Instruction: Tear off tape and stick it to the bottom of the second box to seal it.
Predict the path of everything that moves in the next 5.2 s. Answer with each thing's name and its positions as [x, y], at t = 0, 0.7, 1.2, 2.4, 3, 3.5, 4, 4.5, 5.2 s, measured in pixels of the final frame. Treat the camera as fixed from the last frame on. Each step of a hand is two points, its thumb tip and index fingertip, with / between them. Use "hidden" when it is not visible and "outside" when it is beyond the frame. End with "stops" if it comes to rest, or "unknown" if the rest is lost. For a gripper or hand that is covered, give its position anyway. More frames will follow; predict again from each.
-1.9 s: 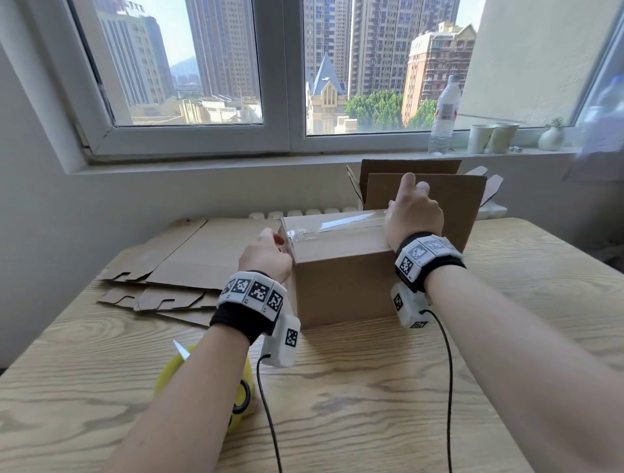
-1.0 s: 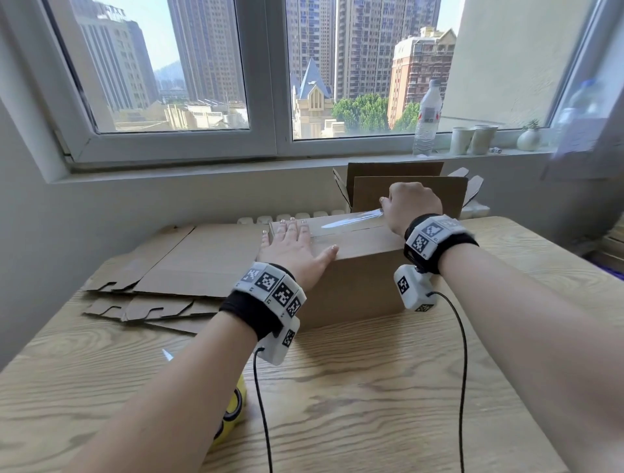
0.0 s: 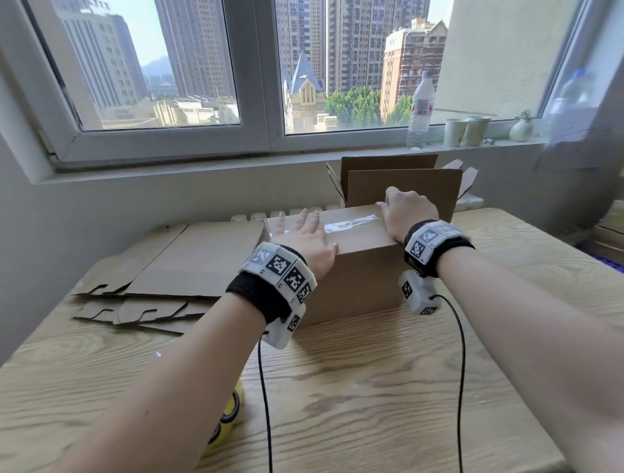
strip of clear tape: [339, 225] [336, 228] [331, 229] [342, 227] [349, 224] [327, 229] [320, 231] stops
left hand: [333, 239]/[318, 217] [397, 262]/[361, 213] [394, 266]/[365, 214] [407, 255]/[394, 212] [382, 240]/[330, 211] [307, 230]/[258, 223] [294, 232]/[268, 232] [293, 229]/[266, 235] [285, 236]/[284, 248]
right hand: [382, 199]/[392, 206] [389, 202]/[390, 199] [391, 205]/[391, 203] [392, 206]/[393, 221] [392, 213]/[389, 221] [369, 212]/[388, 221] [323, 216]/[328, 197] [371, 226]/[393, 217] [377, 221]/[398, 233]

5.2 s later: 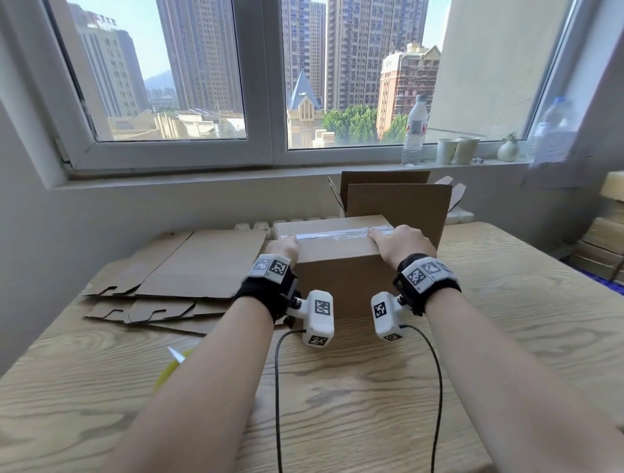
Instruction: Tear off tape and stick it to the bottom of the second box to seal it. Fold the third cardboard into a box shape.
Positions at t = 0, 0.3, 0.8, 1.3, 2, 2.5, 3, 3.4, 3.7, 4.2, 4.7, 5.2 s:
brown cardboard box: [337, 266] [350, 249] [387, 202] [408, 255] [405, 245] [426, 241] stops
brown foldable cardboard box: [187, 264] [187, 264] [187, 264] [187, 264] [187, 264] [187, 264] [189, 259] [220, 246] [250, 244] [252, 254] [260, 238] [285, 247]
left hand: [289, 242]/[288, 253] [283, 196]/[282, 227] [329, 186]/[312, 165] [364, 284]/[354, 265] [346, 269]/[329, 256] [217, 251]/[210, 255] [160, 272]/[152, 277] [166, 248]/[124, 266] [184, 238]/[161, 263] [142, 192]/[194, 230] [187, 230]/[196, 232] [195, 197]/[185, 212]
right hand: [374, 230]/[393, 242] [413, 202]/[418, 227] [511, 188]/[486, 196] [460, 297]/[470, 287] [412, 268]/[452, 265] [254, 250]/[268, 243] [235, 270]/[230, 269] [293, 244]/[283, 241] [330, 224]/[318, 234] [328, 212]/[324, 226] [335, 242]/[340, 243] [369, 203]/[364, 183]

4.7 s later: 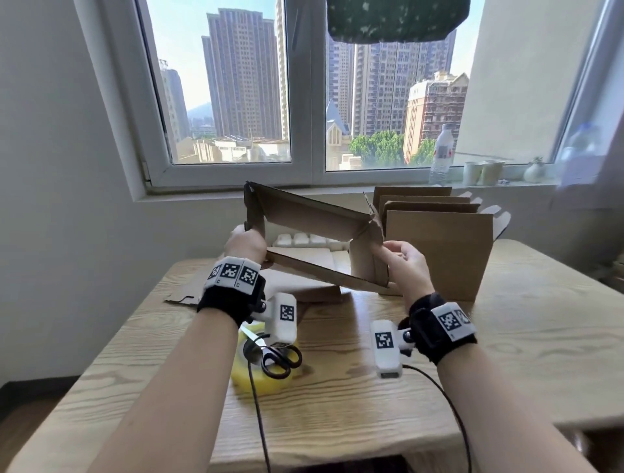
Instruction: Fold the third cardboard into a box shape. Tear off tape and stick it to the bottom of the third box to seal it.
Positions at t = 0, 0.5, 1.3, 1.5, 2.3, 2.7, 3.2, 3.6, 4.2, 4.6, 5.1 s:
brown foldable cardboard box: [314, 237] [335, 243] [345, 261] [345, 262] [343, 265] [340, 266] [336, 270] [332, 271] [334, 263] stops
left hand: [261, 229]/[265, 231] [271, 203]/[259, 215] [317, 276]/[306, 250] [319, 274]/[299, 243] [319, 228]/[269, 189] [322, 230]/[265, 195] [327, 233]/[300, 226] [317, 229]/[293, 217] [302, 227]/[277, 196] [255, 297]/[241, 295] [248, 351]/[244, 339]
right hand: [375, 239]/[378, 242] [404, 208]/[399, 194] [376, 276]/[388, 265] [376, 273]/[387, 266] [378, 233]/[400, 182] [362, 225]/[365, 188] [354, 238]/[353, 236] [350, 232]/[356, 242] [329, 238]/[328, 226] [269, 317]/[275, 312] [275, 362]/[277, 349]

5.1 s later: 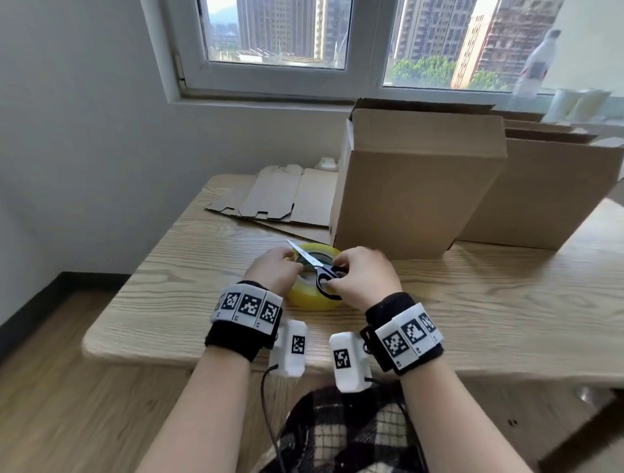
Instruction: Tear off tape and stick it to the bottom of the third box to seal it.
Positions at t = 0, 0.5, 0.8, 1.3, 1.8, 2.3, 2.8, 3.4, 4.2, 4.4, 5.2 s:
yellow tape roll: [314, 277] [320, 269] [328, 273] [329, 286] [306, 280] [289, 288] [286, 282] [283, 276] [271, 266] [274, 268] [280, 264]
black-handled scissors: [324, 269] [372, 269] [380, 280] [370, 294] stops
left hand: [300, 267]/[294, 255] [355, 289]/[342, 289] [332, 277]/[322, 272] [315, 243]/[317, 261] [303, 221]/[300, 253] [281, 225]/[276, 251] [273, 226]/[284, 239] [289, 222]/[282, 238] [254, 216]/[261, 229] [267, 213]/[278, 224] [256, 223]/[265, 230]
right hand: [330, 280]/[330, 269] [384, 277]/[379, 265] [386, 284]/[386, 274] [346, 243]/[335, 238] [337, 250]/[318, 243] [305, 264]/[298, 256] [306, 269]/[289, 249] [296, 251]/[279, 241] [285, 251]/[276, 248] [279, 241]/[274, 253] [294, 251]/[283, 242]

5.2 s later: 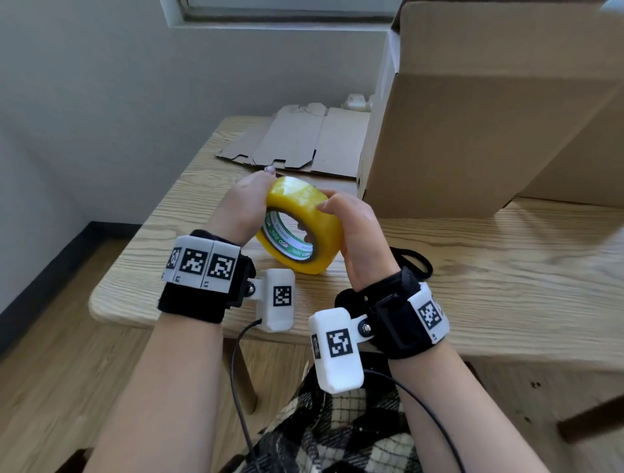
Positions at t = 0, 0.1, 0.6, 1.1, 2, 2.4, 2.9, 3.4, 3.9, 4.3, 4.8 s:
yellow tape roll: [298, 225] [298, 225] [292, 224] [288, 223] [265, 219] [258, 215] [290, 163] [288, 168] [301, 173] [294, 179] [298, 178]
left hand: [270, 172]/[282, 181] [272, 167]/[285, 191] [285, 162]/[278, 192] [282, 160]/[286, 190] [284, 169]/[267, 183] [245, 165]/[256, 180] [291, 117]/[285, 142] [300, 141]/[285, 143] [302, 136]/[296, 141] [290, 124]/[297, 157] [302, 138]/[301, 138]
right hand: [316, 208]/[302, 196] [311, 202]/[303, 201] [315, 214]/[299, 211] [293, 194]/[292, 205] [292, 221]/[285, 201] [281, 194]/[270, 181] [302, 155]/[300, 137] [300, 162]/[296, 145] [308, 159]/[304, 141] [304, 172]/[297, 144] [308, 160]/[301, 145]

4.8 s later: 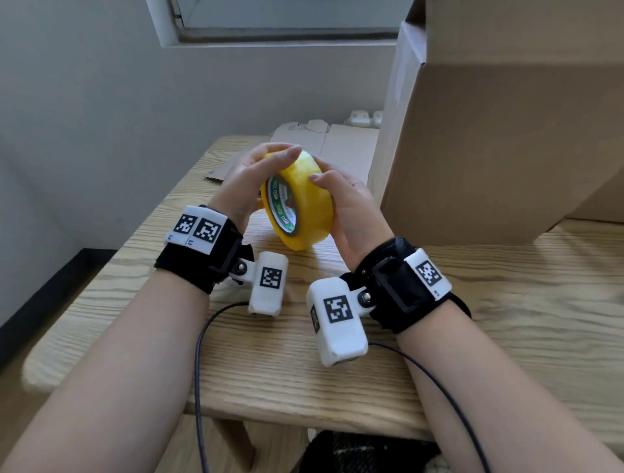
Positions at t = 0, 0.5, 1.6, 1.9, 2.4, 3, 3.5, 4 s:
left hand: [300, 151]/[300, 152] [275, 133]/[297, 169] [273, 132]/[293, 144] [310, 159]/[305, 142] [283, 145]/[290, 162] [312, 158]/[308, 148] [285, 147]/[287, 150] [288, 147]/[298, 166]
right hand: [308, 178]/[299, 159] [303, 180]/[304, 161] [305, 187]/[304, 160] [312, 181]/[312, 155] [308, 192]/[310, 145] [313, 176]/[308, 158] [312, 196]/[301, 162] [311, 183]/[310, 168]

